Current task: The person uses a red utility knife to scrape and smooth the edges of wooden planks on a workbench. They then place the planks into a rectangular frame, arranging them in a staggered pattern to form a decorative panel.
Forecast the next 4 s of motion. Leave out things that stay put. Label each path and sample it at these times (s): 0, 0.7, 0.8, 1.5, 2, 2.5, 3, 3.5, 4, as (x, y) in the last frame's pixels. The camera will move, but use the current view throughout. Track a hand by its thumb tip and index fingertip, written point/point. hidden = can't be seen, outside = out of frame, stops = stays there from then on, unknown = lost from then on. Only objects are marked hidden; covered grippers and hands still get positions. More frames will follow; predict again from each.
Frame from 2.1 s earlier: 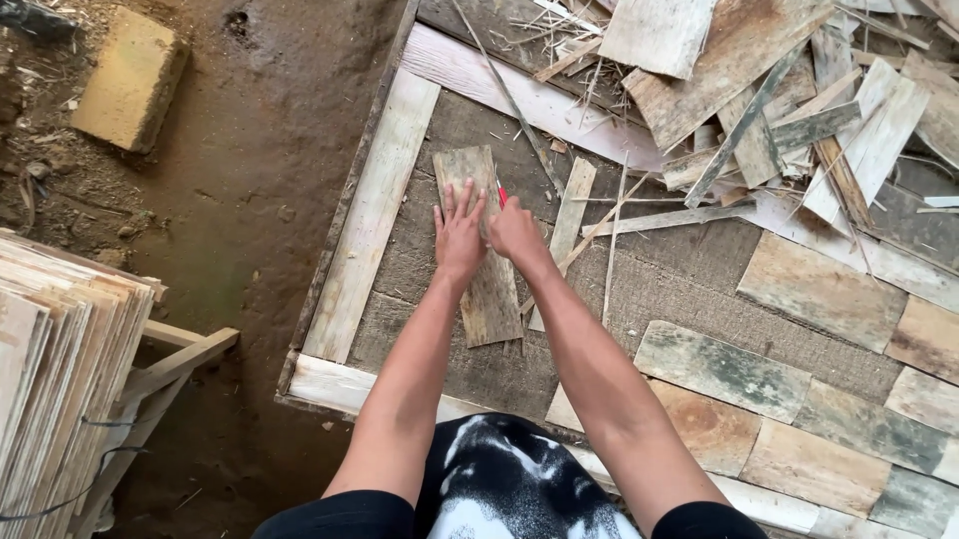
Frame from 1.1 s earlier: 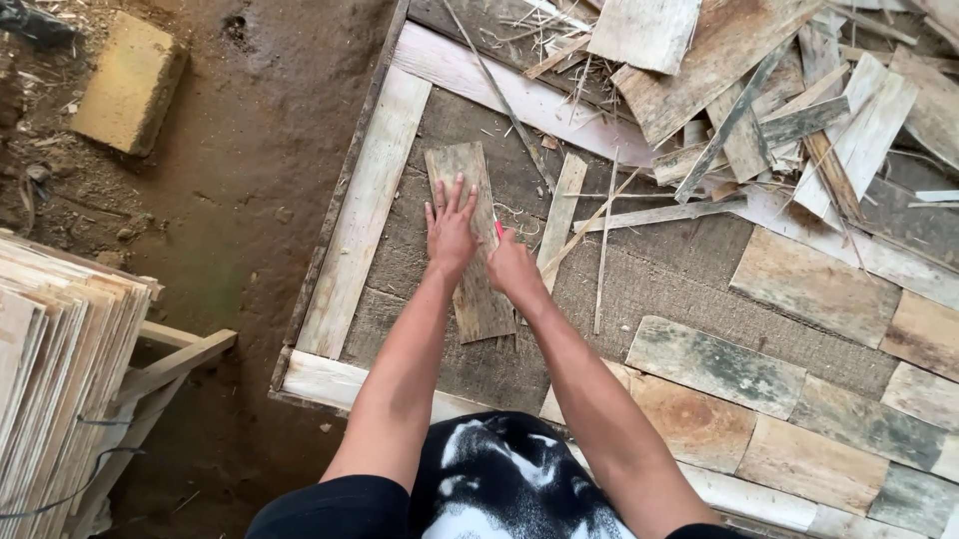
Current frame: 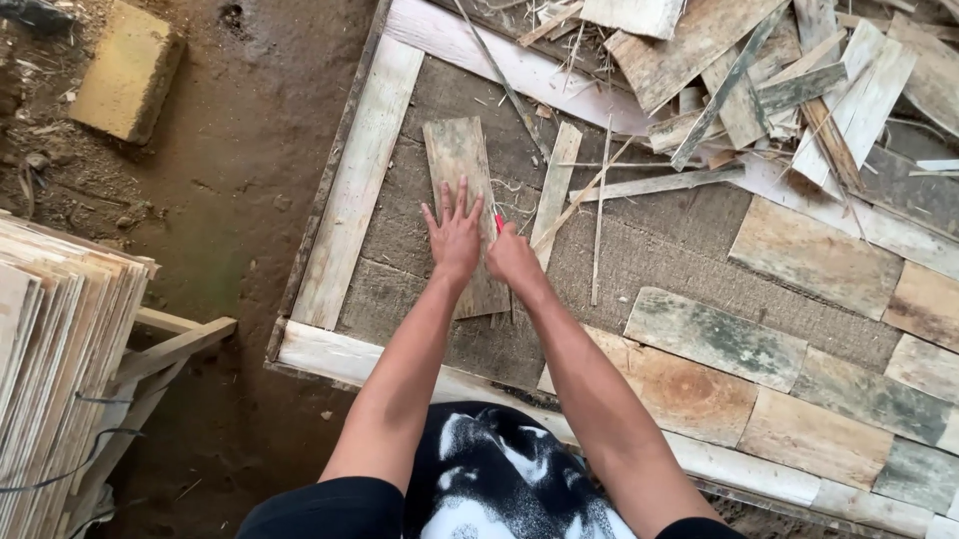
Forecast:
red utility knife: (499, 223) (501, 240) (503, 244) (506, 274) (511, 290) (514, 298) (517, 318) (537, 337) (523, 304)
pale weathered wooden plank: (468, 219) (467, 216) (466, 215) (464, 215) (465, 211) (467, 208) (469, 212) (470, 210) (448, 208)
left hand: (483, 241)/(482, 196) (484, 249)/(483, 203) (485, 247)/(484, 201) (486, 246)/(483, 202) (487, 243)/(484, 198) (485, 239)/(485, 192) (482, 240)/(486, 195) (491, 242)/(456, 193) (428, 208)/(426, 193)
right hand: (482, 252)/(498, 247) (487, 268)/(501, 262) (487, 275)/(504, 263) (496, 300)/(505, 295) (501, 320)/(510, 313) (511, 317)/(516, 313) (516, 339)/(521, 328) (523, 352)/(527, 357) (507, 317)/(510, 315)

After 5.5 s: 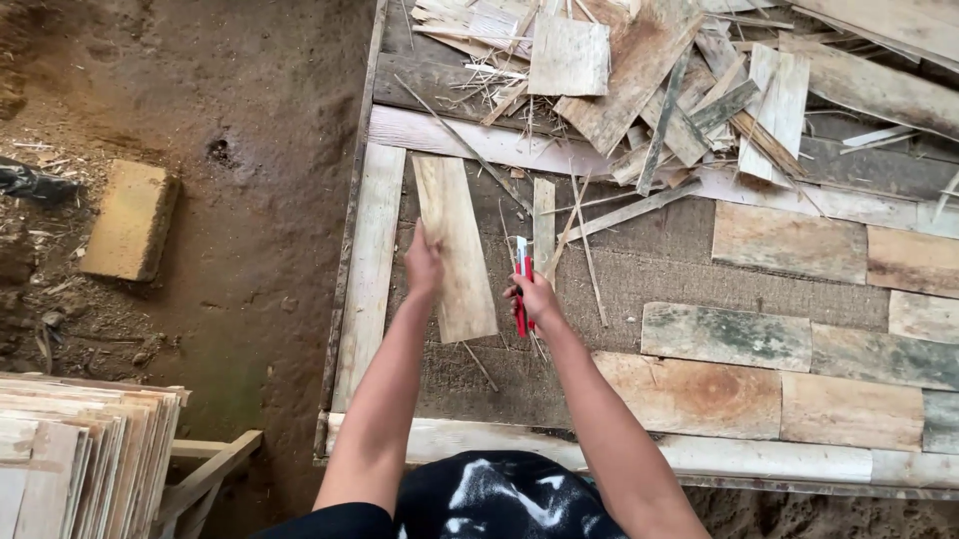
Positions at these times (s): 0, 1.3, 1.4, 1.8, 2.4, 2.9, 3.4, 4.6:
red utility knife: (523, 279) (480, 221) (482, 227) (488, 282) (493, 296) (494, 307) (500, 341) (714, 363)
pale weathered wooden plank: (456, 249) (454, 252) (454, 250) (450, 250) (451, 244) (451, 240) (454, 238) (637, 312)
left hand: (446, 249)/(426, 221) (473, 276)/(466, 233) (474, 276)/(466, 232) (472, 272)/(464, 229) (479, 289)/(473, 247) (478, 299)/(478, 264) (476, 295)/(477, 262) (575, 319)/(586, 317)
right hand: (515, 276)/(511, 279) (474, 238)/(487, 237) (471, 246)/(485, 247) (481, 302)/(489, 303) (480, 314)/(486, 318) (487, 326)/(491, 333) (490, 361)/(495, 362) (732, 338)/(705, 343)

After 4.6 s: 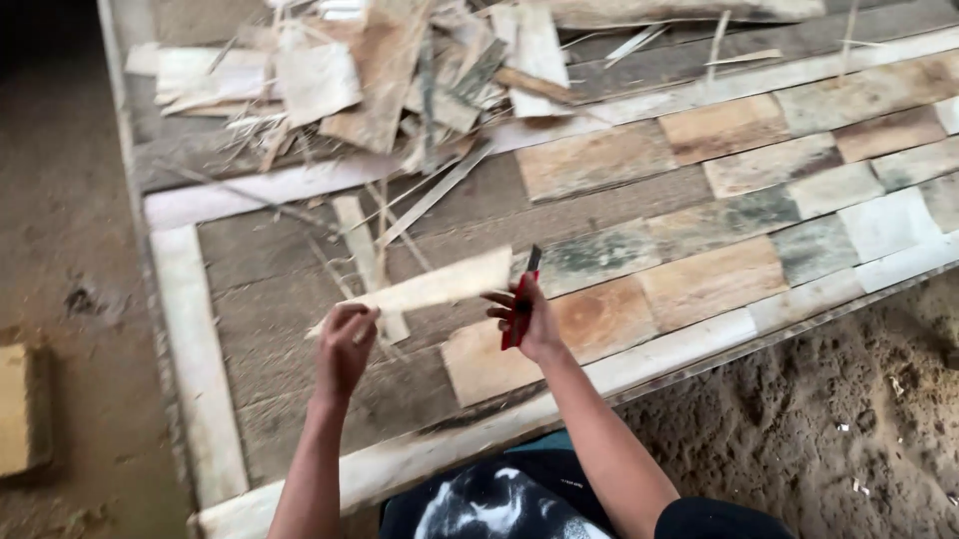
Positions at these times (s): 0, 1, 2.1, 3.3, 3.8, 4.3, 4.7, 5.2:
red utility knife: (520, 304) (702, 268) (727, 165) (719, 173) (664, 221) (657, 227) (658, 229) (672, 213)
pale weathered wooden plank: (426, 289) (586, 273) (648, 193) stops
left hand: (371, 321)/(377, 314) (509, 279)/(486, 263) (591, 218)/(576, 211) (596, 218)/(578, 206) (600, 245)/(582, 230) (603, 275)/(582, 236) (601, 286)/(578, 242) (605, 244)/(592, 225)
right hand: (523, 275)/(506, 289) (675, 271)/(677, 269) (716, 179)/(711, 174) (708, 186)/(704, 182) (660, 235)/(654, 235) (652, 242)/(644, 243) (652, 242)/(644, 243) (664, 227)/(657, 227)

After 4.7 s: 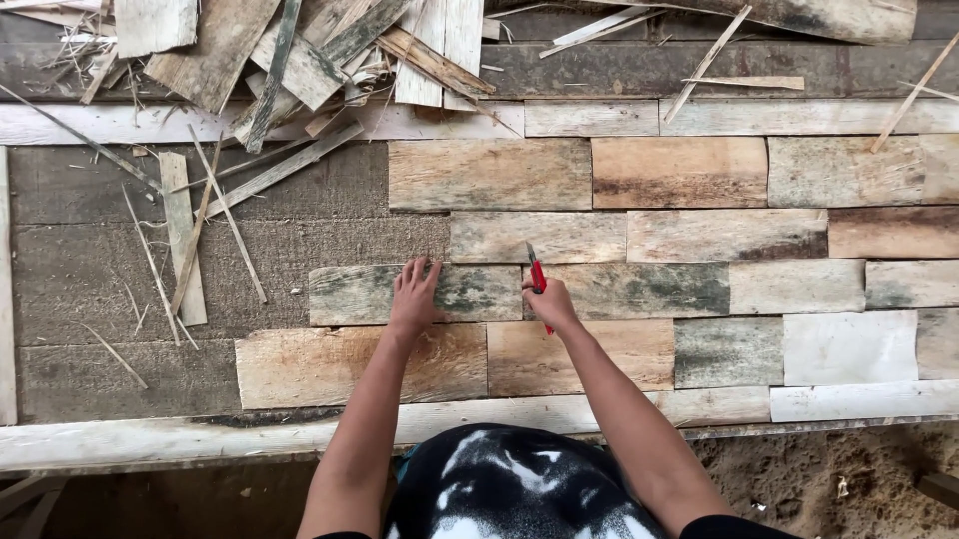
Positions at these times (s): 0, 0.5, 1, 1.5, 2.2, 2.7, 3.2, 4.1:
red utility knife: (538, 279) (558, 266) (643, 241) (644, 242) (659, 208) (591, 254) (641, 236) (637, 237)
pale weathered wooden plank: (538, 237) (538, 237) (539, 234) (537, 235) (529, 200) (479, 200) (531, 235) (534, 222)
left hand: (447, 323)/(439, 268) (457, 281)/(452, 255) (473, 253)/(457, 224) (470, 257)/(448, 216) (501, 223)/(496, 206) (496, 227)/(483, 216) (454, 247)/(438, 237) (455, 220)/(427, 202)
right hand: (523, 293)/(520, 289) (540, 280)/(538, 276) (612, 252)/(631, 244) (620, 249)/(627, 243) (642, 192)/(645, 196) (567, 252)/(574, 250) (617, 245)/(624, 236) (614, 241)/(622, 243)

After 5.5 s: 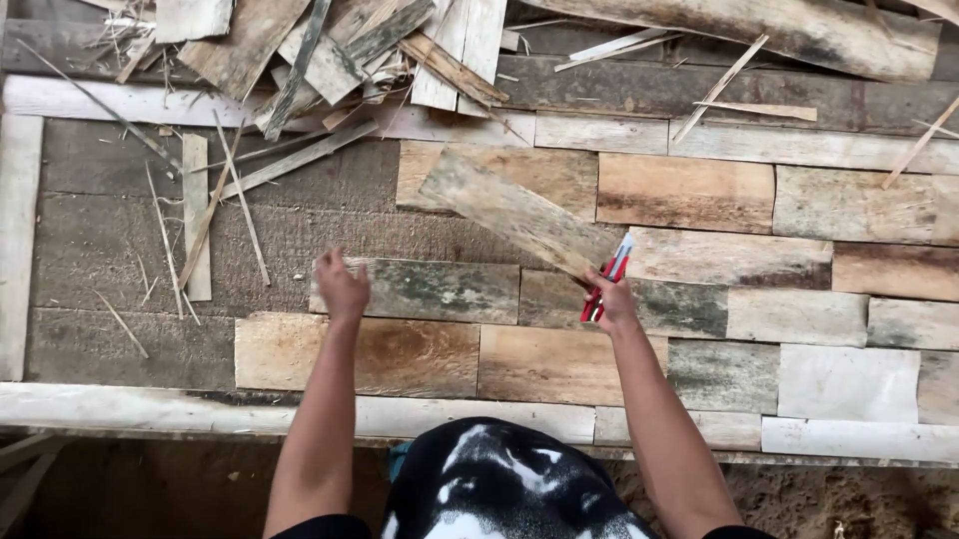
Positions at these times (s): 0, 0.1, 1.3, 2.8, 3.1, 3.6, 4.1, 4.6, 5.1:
red utility knife: (610, 275) (593, 282) (551, 289) (630, 266) (629, 254) (627, 259) (641, 255) stops
pale weathered wooden plank: (517, 216) (503, 222) (475, 227) (527, 257) (528, 257) (523, 257) (532, 248) stops
left hand: (365, 268)/(345, 248) (350, 286)/(323, 266) (355, 299)/(308, 278) (455, 248)/(443, 228) (458, 246)/(437, 236) (454, 249)/(441, 236) (455, 245)/(443, 229) (460, 249)/(450, 234) (474, 263)/(450, 229)
right hand: (585, 269)/(595, 269) (564, 278)/(575, 280) (524, 284)/(539, 287) (605, 270)/(620, 259) (604, 269)/(616, 257) (606, 269)/(607, 266) (624, 265)/(623, 258) stops

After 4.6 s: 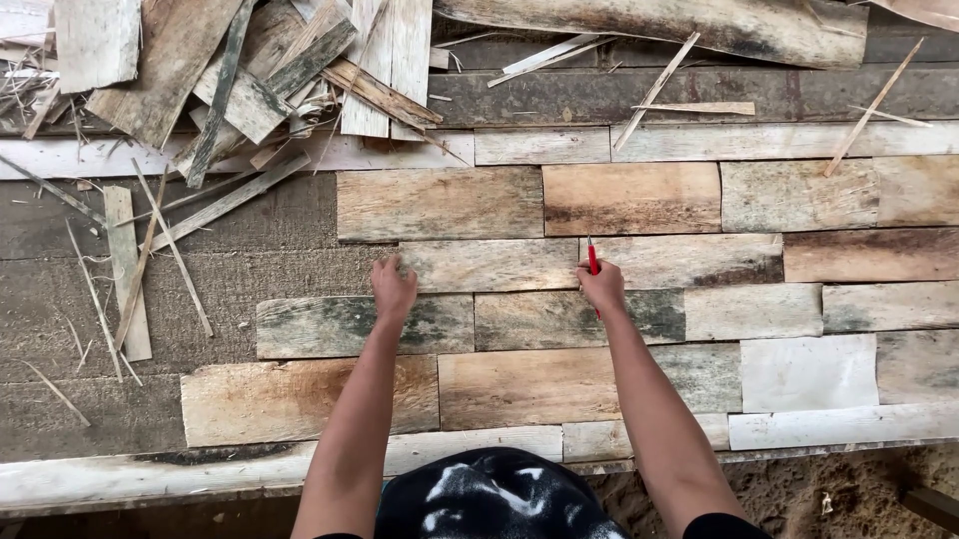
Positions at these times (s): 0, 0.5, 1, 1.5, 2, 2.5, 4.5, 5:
red utility knife: (593, 262) (592, 264) (589, 263) (592, 283) (546, 390) (411, 446) outside outside
long thin tan wood sliver: (141, 262) (141, 262) (141, 262) (141, 262) (141, 262) (141, 262) (141, 262) (152, 308)
left hand: (413, 274)/(402, 259) (428, 288)/(399, 255) (427, 285)/(399, 254) (422, 289)/(404, 267) (352, 481)/(362, 466) (322, 504)/(334, 505) (20, 491)/(15, 488) outside
right hand: (577, 273)/(576, 266) (574, 273)/(575, 266) (571, 276)/(576, 266) (571, 298)/(580, 286) (533, 392)/(531, 387) (399, 461)/(401, 451) outside outside

